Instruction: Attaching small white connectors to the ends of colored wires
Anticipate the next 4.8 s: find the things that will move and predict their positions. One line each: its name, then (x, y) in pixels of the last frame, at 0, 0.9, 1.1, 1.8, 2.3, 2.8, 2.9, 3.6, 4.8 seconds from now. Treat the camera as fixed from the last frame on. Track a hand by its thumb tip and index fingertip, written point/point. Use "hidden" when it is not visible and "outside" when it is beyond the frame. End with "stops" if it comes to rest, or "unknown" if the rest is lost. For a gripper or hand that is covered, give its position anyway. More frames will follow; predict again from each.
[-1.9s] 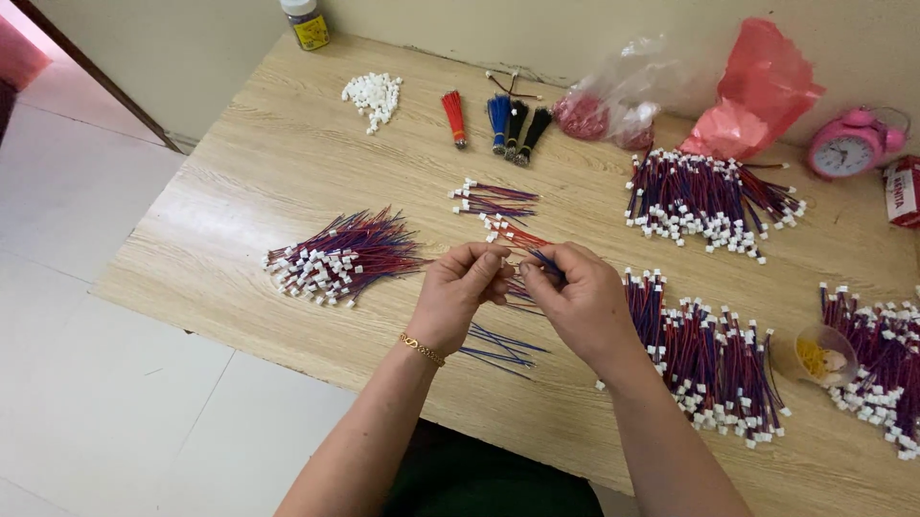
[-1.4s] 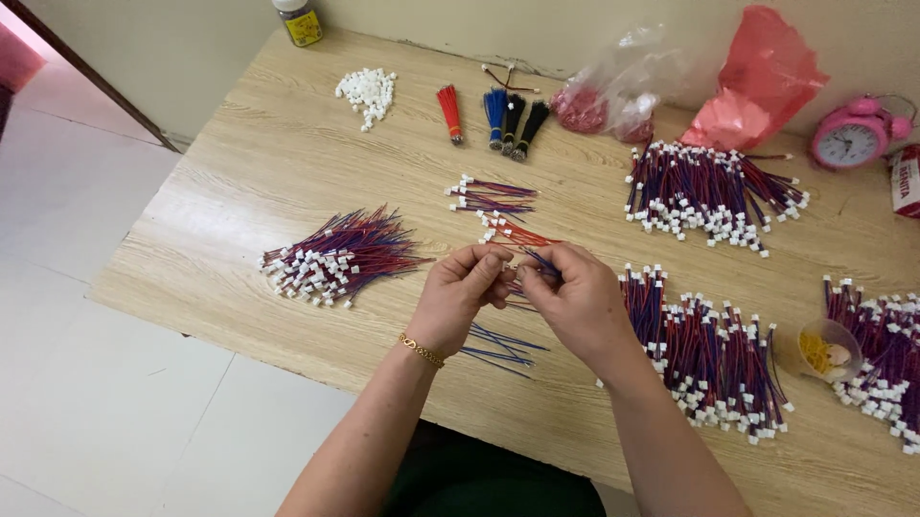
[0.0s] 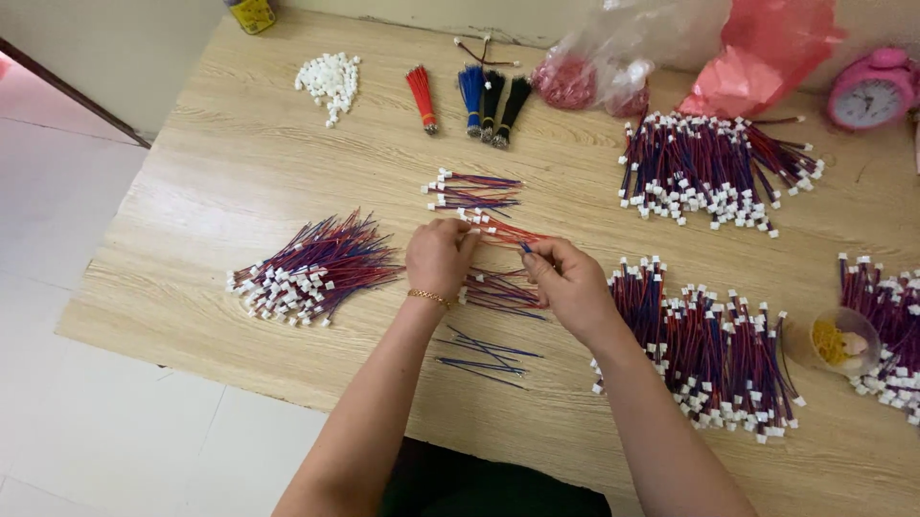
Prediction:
small bunch of blue wires: (529, 251) (537, 289) (538, 293) (530, 298) (515, 298) (538, 255) (533, 260) (508, 287) (519, 299)
red wire with white connector: (480, 234) (497, 286) (496, 286) (495, 285) (489, 287) hidden hidden hidden hidden
red wire with white connector: hidden hidden hidden hidden hidden hidden (474, 242) (495, 281) (486, 292)
left hand: (478, 237)/(467, 231) (487, 280)/(492, 266) (477, 274)/(489, 263) (480, 276)/(485, 264) (478, 282)/(484, 274) (467, 253)/(459, 240) (468, 249)/(463, 242) (482, 282)/(486, 269) (472, 278)/(485, 274)
right hand: (529, 258)/(525, 255) (506, 289)/(505, 279) (507, 292)/(507, 288) (506, 303)/(510, 302) (496, 304)/(502, 303) (530, 262)/(531, 264) (525, 264)/(526, 268) (502, 295)/(499, 291) (495, 300)/(501, 301)

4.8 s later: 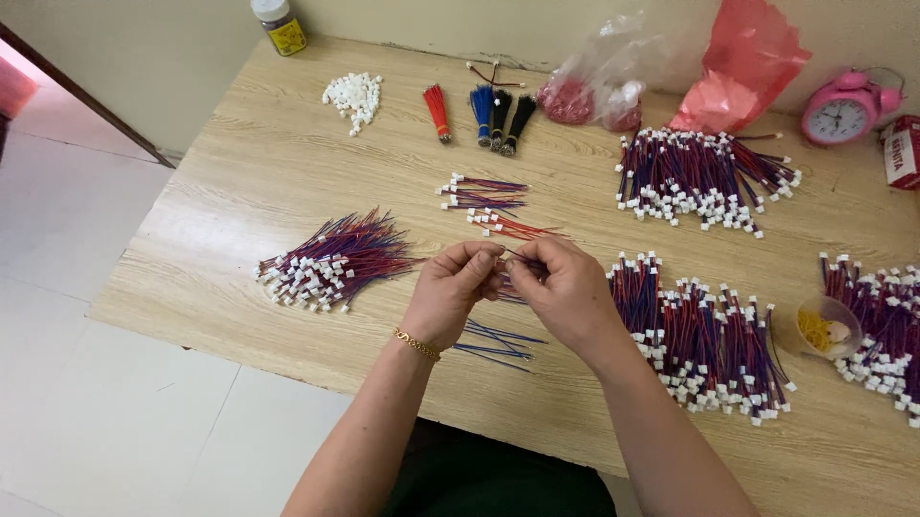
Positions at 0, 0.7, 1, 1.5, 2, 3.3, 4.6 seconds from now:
small bunch of blue wires: (532, 264) (533, 263) (535, 264) (519, 267) (535, 237) (535, 263) (533, 261)
red wire with white connector: hidden hidden hidden hidden (498, 233) (505, 258) (507, 258)
left hand: (488, 252)/(500, 250) (489, 251)/(496, 250) (495, 254)/(501, 253) (491, 263)/(491, 261) (490, 237)/(487, 228) (490, 259)/(495, 246) (499, 255)/(503, 246)
right hand: (510, 264)/(516, 267) (512, 268)/(517, 268) (515, 267)/(522, 268) (510, 276)/(514, 275) (528, 249)/(528, 241) (519, 261)/(521, 260) (515, 259)/(518, 262)

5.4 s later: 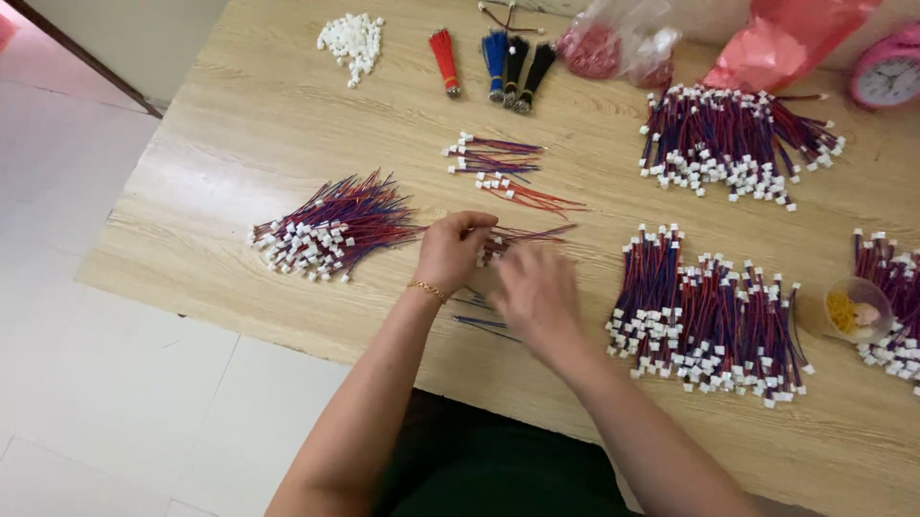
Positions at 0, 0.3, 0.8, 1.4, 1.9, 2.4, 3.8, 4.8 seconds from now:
bunch of loose blue wires: (482, 319) (478, 312) (496, 278) (516, 271) (583, 251) (608, 263) (561, 288) (538, 304)
bunch of red wires with white connectors: (523, 194) (523, 194) (523, 194) (523, 194) (523, 194) (522, 211) (507, 238) (507, 238)
small pile of red and blue wires with connectors: (510, 246) (510, 246) (510, 246) (510, 246) (513, 284) (506, 300) stops
left hand: (490, 232)/(498, 222) (456, 243)/(460, 227) (422, 244)/(431, 231) (481, 244)/(488, 226) (499, 282)/(508, 269) (503, 220)/(518, 206) (455, 237)/(451, 219) (495, 291)/(497, 276)
right hand: (492, 296)/(494, 268) (490, 315)/(500, 309) (500, 301)/(501, 298) (524, 289)/(508, 273) (575, 255)/(569, 259) (595, 265)/(590, 266) (549, 284)/(540, 278) (516, 296)/(510, 292)

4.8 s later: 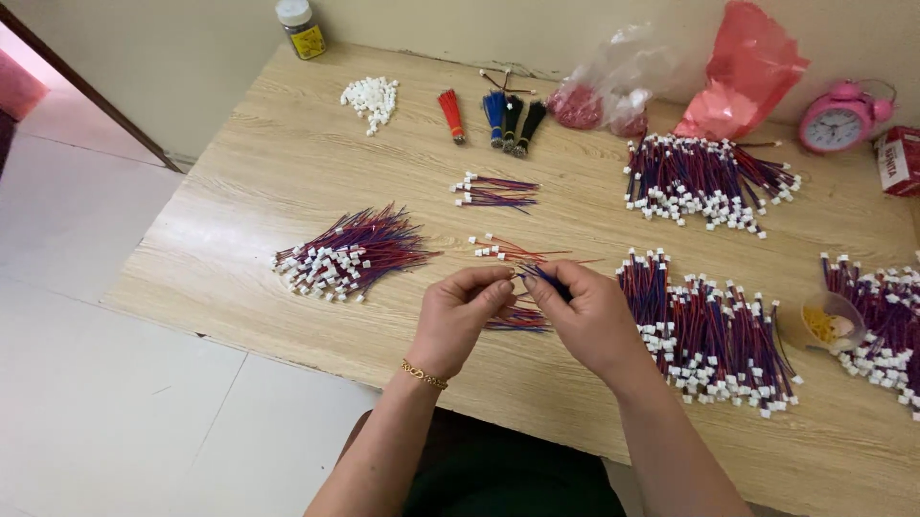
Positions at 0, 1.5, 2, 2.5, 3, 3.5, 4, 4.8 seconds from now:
bunch of loose blue wires: (549, 280) (545, 284) (546, 287) (534, 291) (576, 257) (549, 267) (536, 281) (555, 282)
red wire with white connector: (517, 276) (519, 284) (513, 293) (512, 297) hidden hidden hidden hidden
red wire with white connector: hidden hidden hidden hidden hidden (512, 259) (522, 276) (521, 283)
left hand: (507, 287)/(508, 275) (500, 291)/(506, 276) (501, 295)/(500, 280) (513, 301)/(510, 288) (495, 274)/(495, 261) (502, 260)/(500, 259) (514, 281)/(513, 263) (506, 280)/(513, 268)
right hand: (528, 281)/(523, 279) (527, 285)/(533, 284) (527, 292)/(529, 292) (522, 300)/(525, 298) (575, 264)/(566, 269) (550, 273)/(544, 271) (533, 286)/(526, 280) (532, 284)/(534, 282)

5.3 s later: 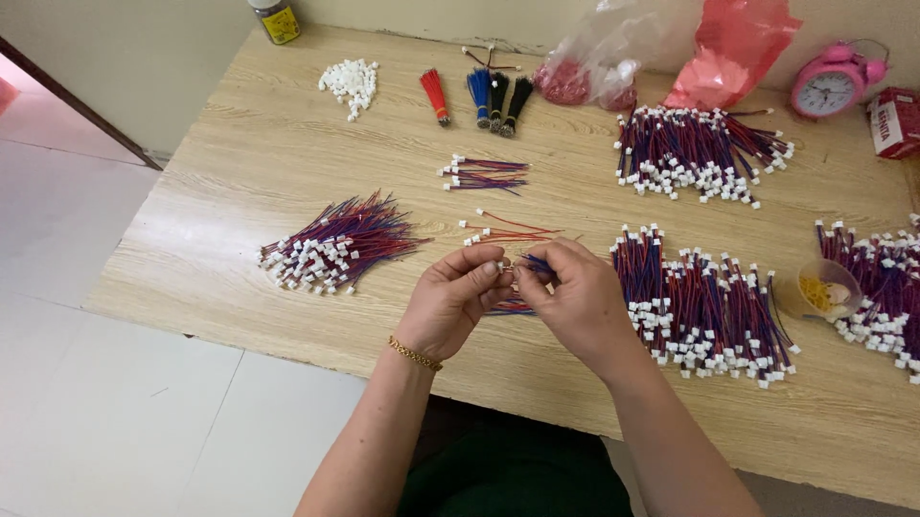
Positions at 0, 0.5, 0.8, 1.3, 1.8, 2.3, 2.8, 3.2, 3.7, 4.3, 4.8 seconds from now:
bunch of loose blue wires: (540, 267) (533, 268) (522, 269) (557, 224) (527, 244) (518, 256) (543, 258) (543, 261) (541, 259) (524, 266) (546, 238)
red wire with white connector: hidden hidden hidden (497, 237) (493, 235) (506, 257) (512, 263) (511, 263) (510, 262) (505, 270) hidden
left hand: (494, 268)/(499, 253) (499, 273)/(502, 261) (497, 272)/(501, 261) (470, 245)/(466, 235) (470, 241)/(465, 235) (496, 257)/(500, 252) (497, 258)/(502, 245) (496, 263)/(503, 252) (502, 264)/(507, 252) (502, 273)/(506, 262) (482, 241)/(476, 233)
right hand: (515, 266)/(521, 266) (516, 272)/(516, 267) (508, 273)/(513, 272) (555, 229)/(549, 238) (528, 247)/(525, 250) (520, 263)/(514, 262) (527, 257)/(525, 251) (525, 263)/(523, 259) (522, 263)/(523, 261) (513, 268)/(514, 266) (545, 239)/(542, 241)

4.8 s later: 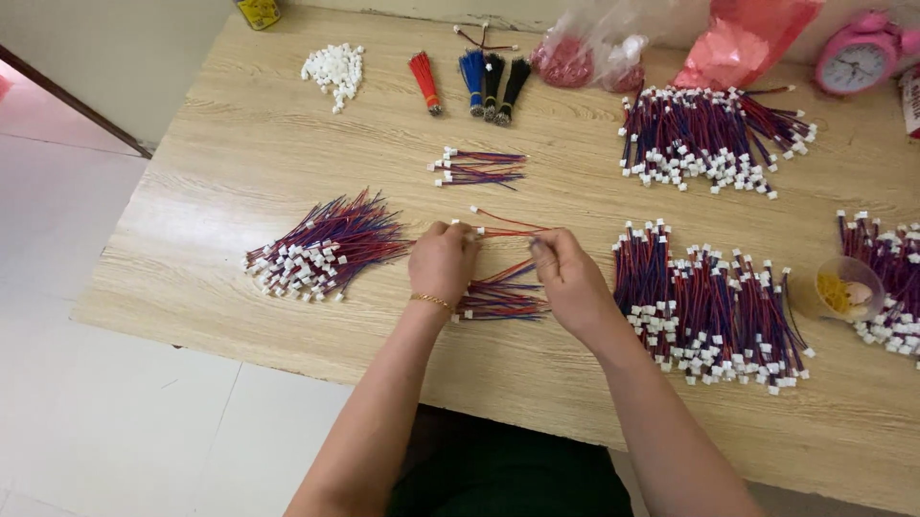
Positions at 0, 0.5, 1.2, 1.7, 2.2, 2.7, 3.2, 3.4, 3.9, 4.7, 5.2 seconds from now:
bunch of loose blue wires: (538, 244) (511, 259) (527, 270) (528, 275) (523, 275) (517, 271) (559, 227) (549, 233) (528, 256) (539, 275) (532, 281)
red wire with white connector: (492, 236) (491, 260) (497, 274) (497, 273) (500, 274) (492, 275) hidden hidden hidden hidden hidden
red wire with white connector: hidden hidden hidden hidden hidden (506, 233) (506, 233) (506, 232) (504, 244) (504, 290) (499, 289)
left hand: (473, 242)/(467, 233) (481, 264)/(482, 253) (484, 268)/(490, 266) (485, 273)/(490, 258) (490, 273)/(495, 263) (487, 274)/(492, 262) (466, 259)/(464, 249) (489, 240)/(479, 223) (484, 247)/(484, 234) (483, 272)/(493, 260) (487, 275)/(489, 254)
right hand: (536, 246)/(534, 247) (513, 261)/(510, 263) (505, 279)/(503, 270) (507, 274)/(512, 274) (509, 277)/(515, 275) (500, 278)/(504, 278) (550, 234)/(544, 240) (542, 238)/(538, 245) (522, 261)/(519, 258) (517, 277)/(518, 274) (512, 280)/(512, 279)

